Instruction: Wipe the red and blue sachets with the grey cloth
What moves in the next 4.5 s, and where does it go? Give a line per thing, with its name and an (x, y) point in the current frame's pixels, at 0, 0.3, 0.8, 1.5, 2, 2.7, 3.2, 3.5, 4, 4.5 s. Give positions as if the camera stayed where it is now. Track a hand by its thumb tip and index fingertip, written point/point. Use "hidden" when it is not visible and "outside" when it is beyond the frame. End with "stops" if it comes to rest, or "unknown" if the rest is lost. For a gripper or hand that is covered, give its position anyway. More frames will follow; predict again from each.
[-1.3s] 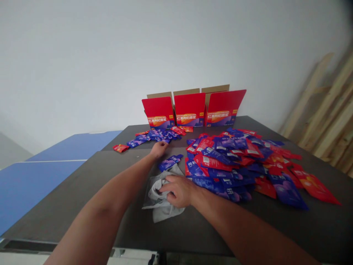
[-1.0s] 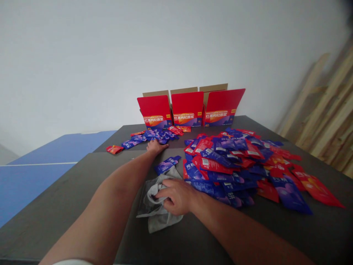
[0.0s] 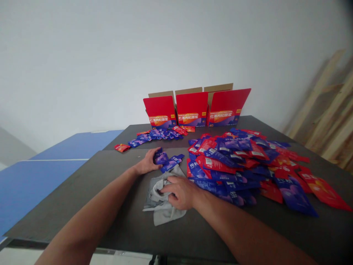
grey cloth: (164, 199) (163, 199) (163, 198) (169, 200) (177, 191) (169, 201) (175, 192) (177, 189) (170, 197) (176, 190)
blue sachet: (161, 157) (153, 163) (150, 156) (166, 168) (165, 174) (166, 167) (168, 178) (164, 169) (165, 165) (165, 173)
left hand: (161, 165)/(160, 148) (148, 171)/(155, 160) (151, 157)/(154, 154) (164, 162)/(173, 169) (165, 164)/(174, 179) (167, 162)/(172, 171) (170, 169)/(175, 180) (161, 167)/(172, 168) (164, 165)/(171, 156) (166, 180)/(174, 164)
right hand: (169, 196)/(161, 194) (170, 196)/(161, 192) (170, 190)/(161, 182) (173, 183)/(166, 177) (182, 167)/(178, 160) (173, 183)/(164, 178) (181, 169)/(179, 159) (182, 168)/(180, 157) (176, 182)/(166, 176) (183, 171)/(177, 163)

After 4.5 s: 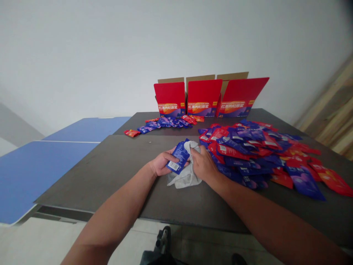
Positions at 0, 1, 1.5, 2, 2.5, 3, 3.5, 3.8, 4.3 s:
grey cloth: (187, 173) (184, 172) (183, 179) (187, 177) (179, 180) (181, 180) (187, 176) (179, 177) (175, 188)
blue sachet: (179, 157) (168, 145) (177, 154) (177, 161) (172, 153) (177, 163) (177, 165) (162, 148) (166, 139)
left hand: (180, 163)/(187, 149) (169, 142)/(170, 138) (173, 141)/(186, 145) (178, 146)/(188, 156) (170, 139)/(181, 147) (178, 144)/(186, 156) (184, 153)/(186, 163) (164, 142)/(171, 137) (172, 143)/(169, 135)
right hand: (195, 156)/(188, 148) (193, 158)/(187, 148) (189, 164)/(179, 159) (194, 158)/(187, 149) (184, 170)/(177, 168) (186, 165)/(179, 158) (191, 159)/(189, 148) (188, 164)/(180, 156) (182, 183)/(175, 183)

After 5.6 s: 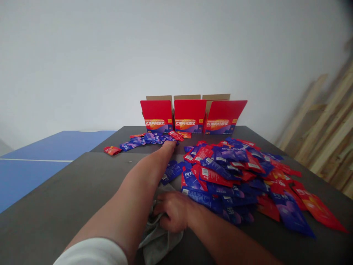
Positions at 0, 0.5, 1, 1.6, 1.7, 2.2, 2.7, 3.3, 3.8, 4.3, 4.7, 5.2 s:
grey cloth: (159, 232) (158, 232) (154, 226) (156, 226) (156, 227) (158, 220) (165, 212) (168, 206) (160, 215) (167, 206) (159, 211) (159, 214)
blue sachet: hidden (166, 140) (135, 158) (138, 157) (138, 163) (150, 178) (153, 183) (154, 187) (155, 182) (155, 188) (151, 180) (155, 191)
right hand: (159, 221)/(152, 218) (161, 219)/(153, 218) (163, 215)/(153, 215) (165, 215)/(154, 215) (165, 214)/(153, 213) (167, 204)/(155, 200) (172, 191)/(163, 183) (174, 182)/(171, 170) (166, 197)/(157, 191) (176, 183)/(171, 172) (167, 191)/(161, 182) (166, 193)/(161, 184)

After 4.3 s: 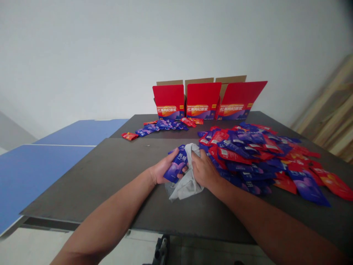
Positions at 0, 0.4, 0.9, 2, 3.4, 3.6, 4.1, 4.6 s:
grey cloth: (188, 181) (181, 185) (181, 187) (180, 186) (179, 189) (182, 185) (189, 179) (178, 189)
blue sachet: (177, 165) (172, 159) (176, 169) (176, 153) (176, 157) (176, 164) (179, 165) (175, 155)
left hand: (179, 149)/(188, 162) (172, 145)/(183, 147) (183, 153)/(185, 163) (172, 144)/(183, 146) (171, 144)/(188, 155) (173, 145)/(190, 157) (180, 150)/(189, 163) (172, 144)/(181, 159)
right hand: (194, 162)/(188, 153) (187, 168)/(180, 161) (186, 170)/(180, 163) (188, 171)/(179, 168) (183, 176)/(175, 171) (187, 168)/(180, 162) (195, 161)/(193, 150) (183, 177)/(175, 174)

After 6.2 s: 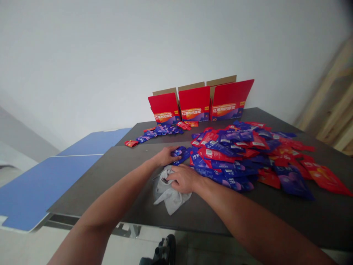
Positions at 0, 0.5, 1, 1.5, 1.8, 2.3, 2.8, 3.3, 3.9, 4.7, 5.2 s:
grey cloth: (168, 193) (170, 192) (169, 194) (170, 195) (170, 194) (171, 189) (175, 186) (177, 186) (181, 180) (176, 184) (182, 179)
red sachet: (131, 144) (131, 144) (131, 144) (130, 141) (126, 139) (140, 144) (162, 153) (166, 156) (170, 161) (164, 157) (169, 166)
left hand: (181, 158)/(181, 147) (171, 142)/(170, 145) unknown
right hand: (173, 183)/(167, 182) (173, 184)/(167, 182) (175, 185)/(169, 183) (175, 186)/(169, 184) (174, 184)/(168, 182) (175, 176)/(168, 169) (179, 171)/(172, 164) (180, 171)/(173, 167) (186, 161)/(181, 154) (178, 176)/(170, 173) (186, 160)/(182, 152)

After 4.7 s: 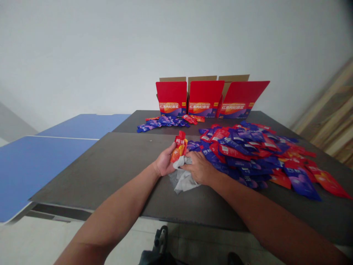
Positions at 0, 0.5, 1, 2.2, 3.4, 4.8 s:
grey cloth: (184, 177) (191, 173) (187, 175) (192, 171) (193, 172) (186, 176)
red sachet: (179, 148) (182, 159) (176, 153) (174, 154) (180, 157) (172, 153)
left hand: (176, 143)/(189, 149) (183, 149)/(191, 157) (177, 144)/(188, 151) (180, 147)/(186, 153) (184, 149)/(189, 149) (177, 142)/(185, 151)
right hand: (188, 170)/(179, 166) (197, 154)/(192, 145) (192, 160)/(185, 153) (198, 154)/(196, 142) (199, 153)/(195, 142) (190, 163)/(183, 159)

